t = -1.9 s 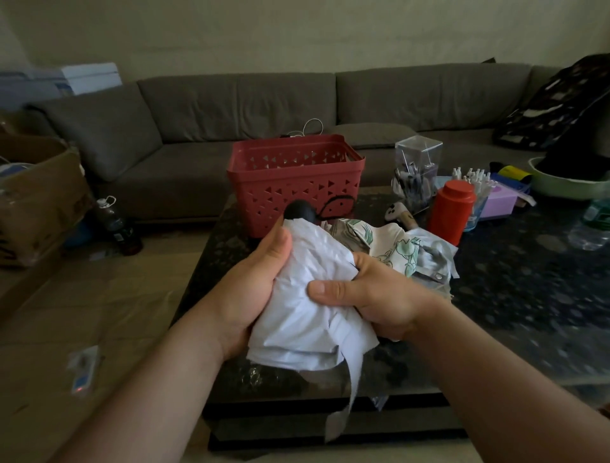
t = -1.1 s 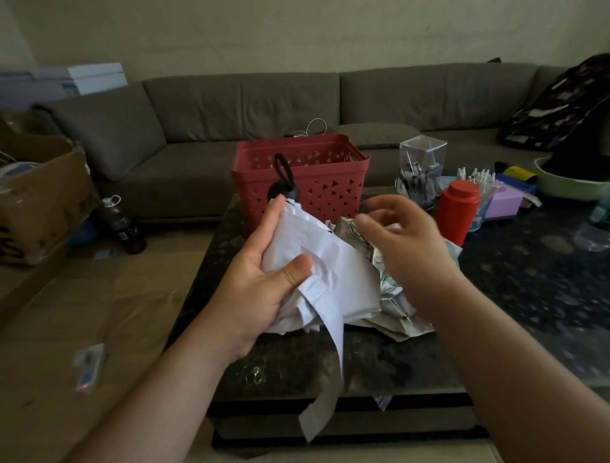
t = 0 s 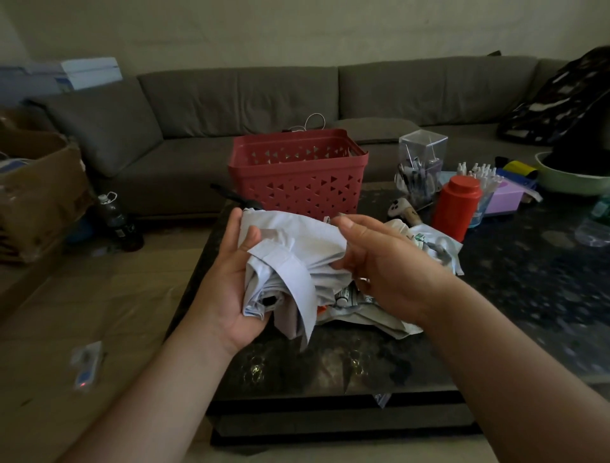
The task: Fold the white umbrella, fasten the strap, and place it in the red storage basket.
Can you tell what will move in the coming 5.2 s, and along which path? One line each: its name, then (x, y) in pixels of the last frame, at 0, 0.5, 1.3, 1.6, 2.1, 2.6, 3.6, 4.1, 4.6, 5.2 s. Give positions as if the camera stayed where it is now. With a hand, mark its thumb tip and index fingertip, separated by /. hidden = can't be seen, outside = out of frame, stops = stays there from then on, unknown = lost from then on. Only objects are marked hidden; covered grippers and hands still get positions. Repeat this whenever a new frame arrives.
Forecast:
white folding umbrella: (288, 256) (282, 259) (266, 249) (264, 248) (277, 249) (283, 252) (291, 261) (287, 272) (287, 257) (302, 284)
left hand: (258, 230)/(249, 202) (268, 231)/(238, 201) (271, 233)/(217, 199) (278, 233)/(222, 198) (289, 245)/(255, 189) (305, 252)/(267, 191) (299, 259)/(245, 188) (295, 244)/(265, 196) (309, 263)/(268, 182) (321, 273)/(312, 201)
right hand: (334, 228)/(326, 229) (331, 250)/(333, 229) (281, 286)/(300, 227) (299, 281)/(295, 237) (309, 268)/(312, 269) (316, 253)/(310, 278) (312, 273)/(328, 278) (312, 281)/(326, 285) (308, 273)/(315, 255) (309, 297)/(302, 281)

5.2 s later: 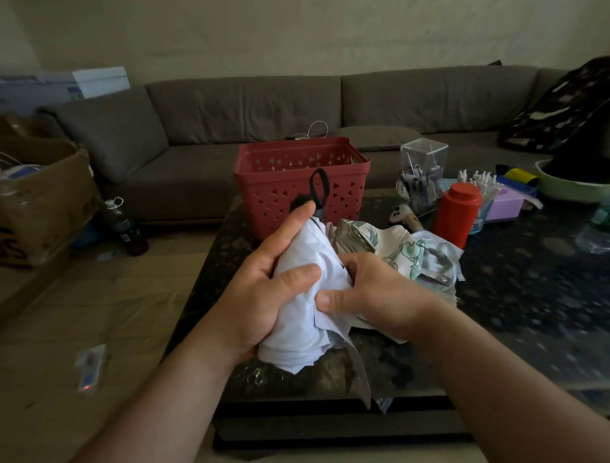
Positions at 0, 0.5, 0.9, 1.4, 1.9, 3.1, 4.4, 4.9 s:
white folding umbrella: (305, 286) (308, 283) (307, 281) (322, 278) (311, 279) (281, 264) (272, 248) (285, 260)
left hand: (324, 276)/(316, 208) (313, 271)/(294, 199) (318, 295)/(290, 194) (322, 266)/(327, 218) (337, 282)/(323, 236) (286, 242)/(284, 215) (268, 221)/(255, 197) (299, 243)/(276, 195)
right hand: (312, 299)/(305, 285) (313, 291)/(314, 281) (318, 301)/(306, 291) (323, 279)/(324, 283) (311, 285)/(320, 280) (305, 262)/(306, 273) (312, 270)/(314, 281) (305, 267)/(313, 271)

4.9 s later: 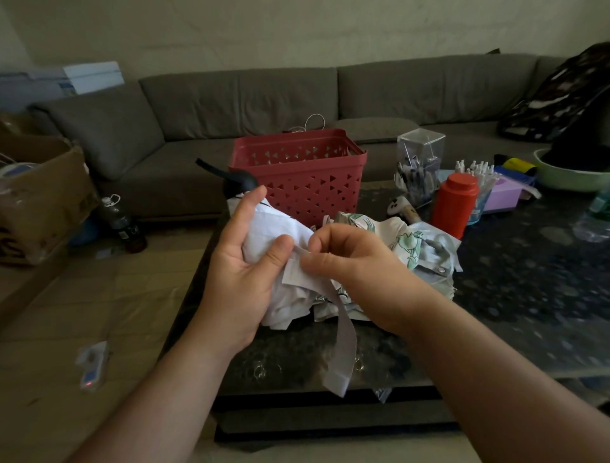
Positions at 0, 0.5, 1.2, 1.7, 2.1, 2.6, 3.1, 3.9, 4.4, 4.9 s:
white folding umbrella: (278, 252) (285, 264) (300, 275) (300, 268) (313, 283) (319, 272) (300, 281) (301, 266) (303, 267) (309, 288)
left hand: (293, 234)/(268, 186) (303, 260)/(284, 217) (302, 263)/(298, 204) (298, 250)/(284, 218) (306, 257)/(303, 225) (306, 256)/(343, 271) (314, 250)/(326, 268) (304, 256)/(276, 204) (294, 249)/(293, 232) (305, 292)/(316, 243)
right hand: (299, 259)/(307, 263) (309, 266)/(316, 273) (303, 275)/(298, 251) (299, 262)/(301, 239) (313, 256)/(306, 241) (323, 244)/(319, 228) (307, 267)/(306, 247) (309, 275)/(307, 273) (322, 270)/(321, 267) (320, 305)/(303, 254)

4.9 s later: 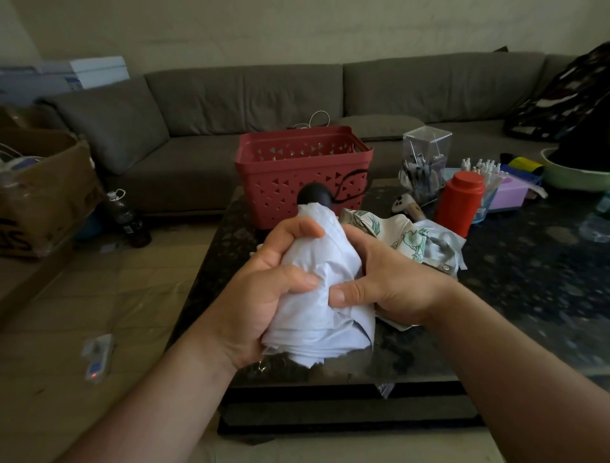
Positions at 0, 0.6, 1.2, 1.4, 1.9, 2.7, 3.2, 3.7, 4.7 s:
white folding umbrella: (316, 282) (326, 261) (328, 269) (331, 264) (324, 262) (330, 278) (332, 281) (308, 262) (272, 226)
left hand: (314, 286)/(324, 237) (318, 245)/(308, 211) (336, 277)/(326, 218) (342, 289)/(330, 221) (325, 262)/(314, 204) (320, 251)/(343, 225) (316, 249)/(342, 244) (299, 249)/(299, 217) (268, 211)/(250, 190)
right hand: (328, 299)/(310, 249) (321, 266)/(323, 224) (327, 260)/(321, 225) (329, 273)/(329, 242) (322, 259)/(308, 252) (317, 260)/(317, 256) (320, 269)/(329, 272) (334, 266)/(327, 261) (317, 239)/(313, 234)

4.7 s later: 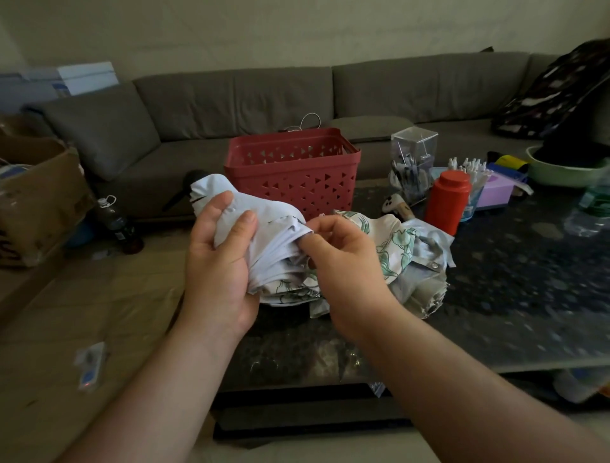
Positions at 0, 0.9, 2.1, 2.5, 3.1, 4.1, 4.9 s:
white folding umbrella: (257, 229) (256, 230) (249, 227) (275, 245) (289, 254) (305, 260) (266, 234)
left hand: (253, 215)/(235, 194) (228, 196)/(233, 196) (244, 213)/(227, 190) (283, 248)/(275, 216) (312, 268)/(298, 222) (299, 237)/(299, 183) (280, 246)/(254, 185)
right hand: (302, 241)/(298, 236) (299, 232)/(298, 232) (306, 243)/(303, 232) (306, 230)/(313, 227) (296, 252)/(298, 231) (285, 244)/(317, 244) (310, 231)/(329, 249)

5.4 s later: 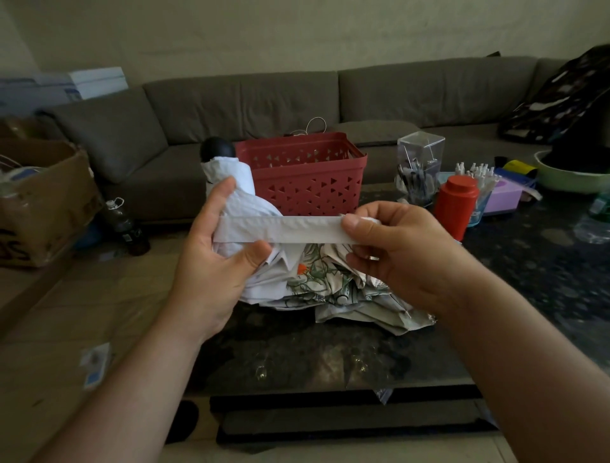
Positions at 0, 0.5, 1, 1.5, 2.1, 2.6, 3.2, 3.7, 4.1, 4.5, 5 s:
white folding umbrella: (248, 227) (237, 217) (268, 226) (242, 221) (238, 210) (238, 209) (251, 217) (280, 229) (285, 242) (289, 238) (285, 244)
left hand: (279, 239)/(238, 179) (253, 231)/(219, 168) (300, 258)/(254, 170) (273, 235)/(216, 165) (273, 222)/(204, 160) (276, 222)/(214, 163) (291, 234)/(232, 169) (308, 258)/(265, 177) (312, 269)/(278, 186) (320, 266)/(281, 183) (317, 271)/(280, 180)
right hand: (341, 223)/(355, 231) (344, 238)/(347, 245) (305, 256)/(316, 261) (292, 252)/(310, 256) (285, 248)/(289, 252) (285, 256)/(284, 252) (299, 261)/(300, 258) (308, 239)/(316, 230) (317, 238)/(321, 247) (305, 235)/(312, 231) (308, 240)/(324, 244)

